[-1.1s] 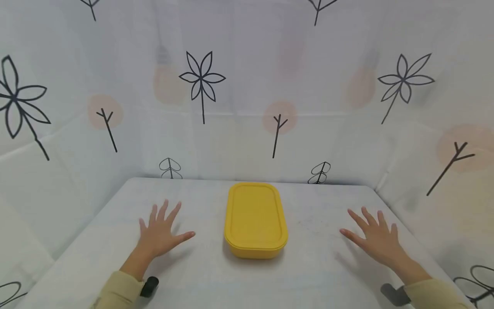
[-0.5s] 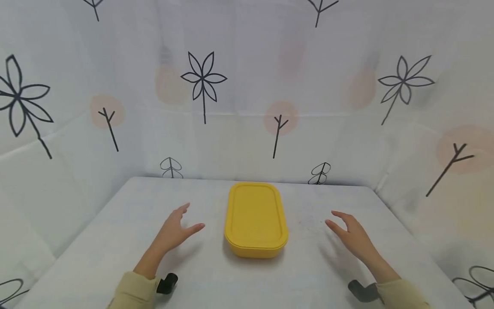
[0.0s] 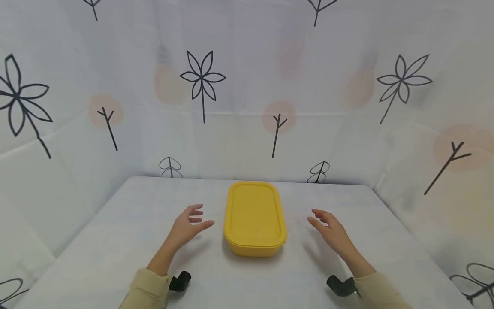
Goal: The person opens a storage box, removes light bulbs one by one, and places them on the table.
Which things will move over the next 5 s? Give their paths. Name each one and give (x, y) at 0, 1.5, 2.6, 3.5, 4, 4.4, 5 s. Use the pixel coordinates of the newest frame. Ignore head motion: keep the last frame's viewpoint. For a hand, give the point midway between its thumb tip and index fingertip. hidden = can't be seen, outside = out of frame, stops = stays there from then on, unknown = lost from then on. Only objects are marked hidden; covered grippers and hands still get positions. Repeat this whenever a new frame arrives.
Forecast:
yellow plastic lid: (255, 215) (255, 214) (255, 211) (239, 200) (223, 199) (211, 199) (198, 200)
left hand: (215, 214) (236, 219) (236, 213) (218, 204) (201, 204) (188, 204) (174, 204)
right hand: (318, 215) (290, 222) (291, 217) (275, 208) (259, 206) (246, 206) (233, 209)

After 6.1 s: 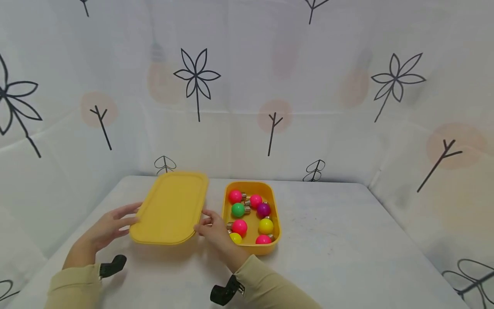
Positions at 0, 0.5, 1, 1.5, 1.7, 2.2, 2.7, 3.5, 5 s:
yellow plastic lid: (171, 207) (170, 216) (171, 221) (171, 224) stops
left hand: (147, 211) (147, 219) (148, 224) (148, 229) (148, 231) (148, 235) (156, 227) (205, 213) (235, 223)
right hand: (204, 220) (201, 229) (201, 234) (200, 237) (200, 239) (200, 239) (194, 232) (210, 210) (248, 190)

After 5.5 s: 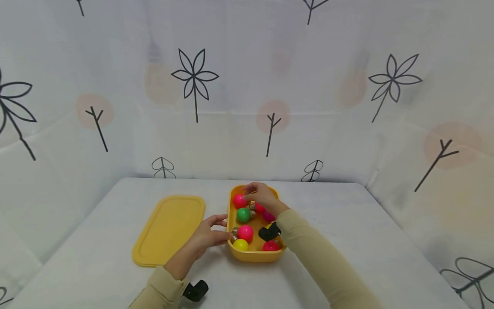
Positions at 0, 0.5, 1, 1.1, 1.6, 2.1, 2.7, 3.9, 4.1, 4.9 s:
pink light bulb: (239, 201) (239, 201) (240, 200) (240, 200) (238, 204) (238, 202) (239, 200) (271, 194) (276, 195) (292, 196)
right hand: (250, 194) (250, 198) (251, 199) (250, 200) (246, 204) (245, 205) (246, 201) (277, 195) (282, 196) (299, 197)

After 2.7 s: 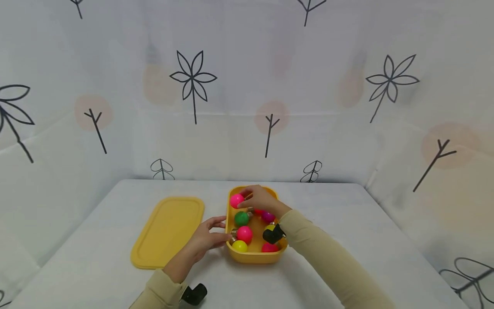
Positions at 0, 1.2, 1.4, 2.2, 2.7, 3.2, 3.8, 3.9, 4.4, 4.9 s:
pink light bulb: (237, 201) (269, 195) (274, 195) (290, 197) (294, 198) (291, 203) stops
right hand: (245, 202) (275, 196) (281, 196) (298, 197) (303, 200) (301, 206) (304, 201) (303, 200) (299, 193) (291, 189)

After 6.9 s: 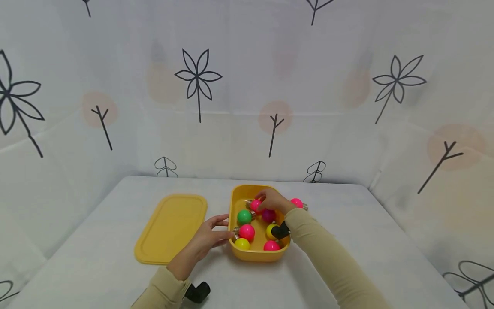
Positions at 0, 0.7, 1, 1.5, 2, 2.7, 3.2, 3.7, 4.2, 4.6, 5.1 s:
pink light bulb: (256, 205) (257, 204) (258, 201) (265, 198) (276, 198) (302, 197) (314, 206) (321, 212) (322, 216) stops
right hand: (263, 205) (263, 204) (264, 201) (271, 198) (282, 198) (309, 197) (321, 206) (329, 213) (332, 214) stops

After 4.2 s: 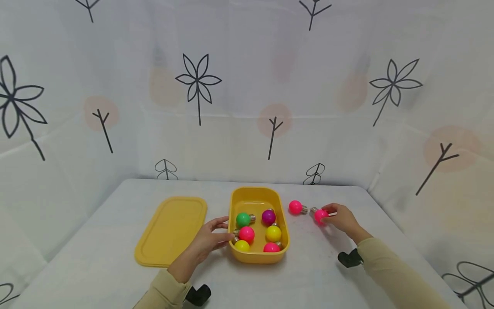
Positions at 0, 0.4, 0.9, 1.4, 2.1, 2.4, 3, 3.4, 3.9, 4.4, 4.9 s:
right hand: (331, 216) (330, 215) (333, 214) (331, 209) (313, 201) (306, 198) (286, 194) (273, 195) (256, 201) (252, 213) (249, 220)

